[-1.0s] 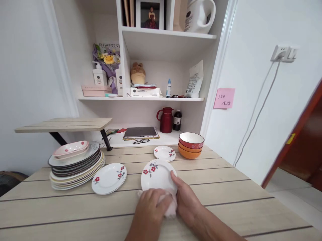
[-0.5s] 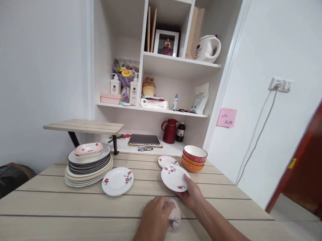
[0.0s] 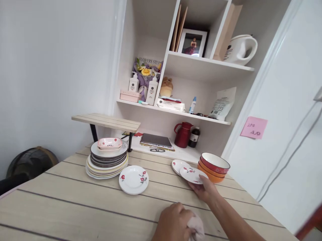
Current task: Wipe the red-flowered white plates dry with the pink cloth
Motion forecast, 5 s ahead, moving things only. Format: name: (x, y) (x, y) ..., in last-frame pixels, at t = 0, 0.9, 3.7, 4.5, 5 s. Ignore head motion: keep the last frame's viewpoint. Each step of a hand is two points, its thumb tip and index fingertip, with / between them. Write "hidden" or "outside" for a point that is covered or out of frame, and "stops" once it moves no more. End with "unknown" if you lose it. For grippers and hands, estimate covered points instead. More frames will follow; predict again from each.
pink cloth: (195, 226) (190, 221) (183, 221) (163, 193) (155, 179)
white plate with red flowers: (194, 175) (186, 168) (183, 166) stops
white plate with red flowers: (134, 179) (134, 179) (152, 171) (190, 189) (188, 193)
left hand: (193, 234)/(195, 218) (188, 222)/(191, 210) (187, 227)/(192, 216) (164, 184)/(161, 181) (155, 179)/(152, 172)
right hand: (197, 175)/(198, 173) (196, 176)/(196, 177) (156, 163)/(156, 164) (194, 198)/(185, 182) (194, 185)/(183, 184)

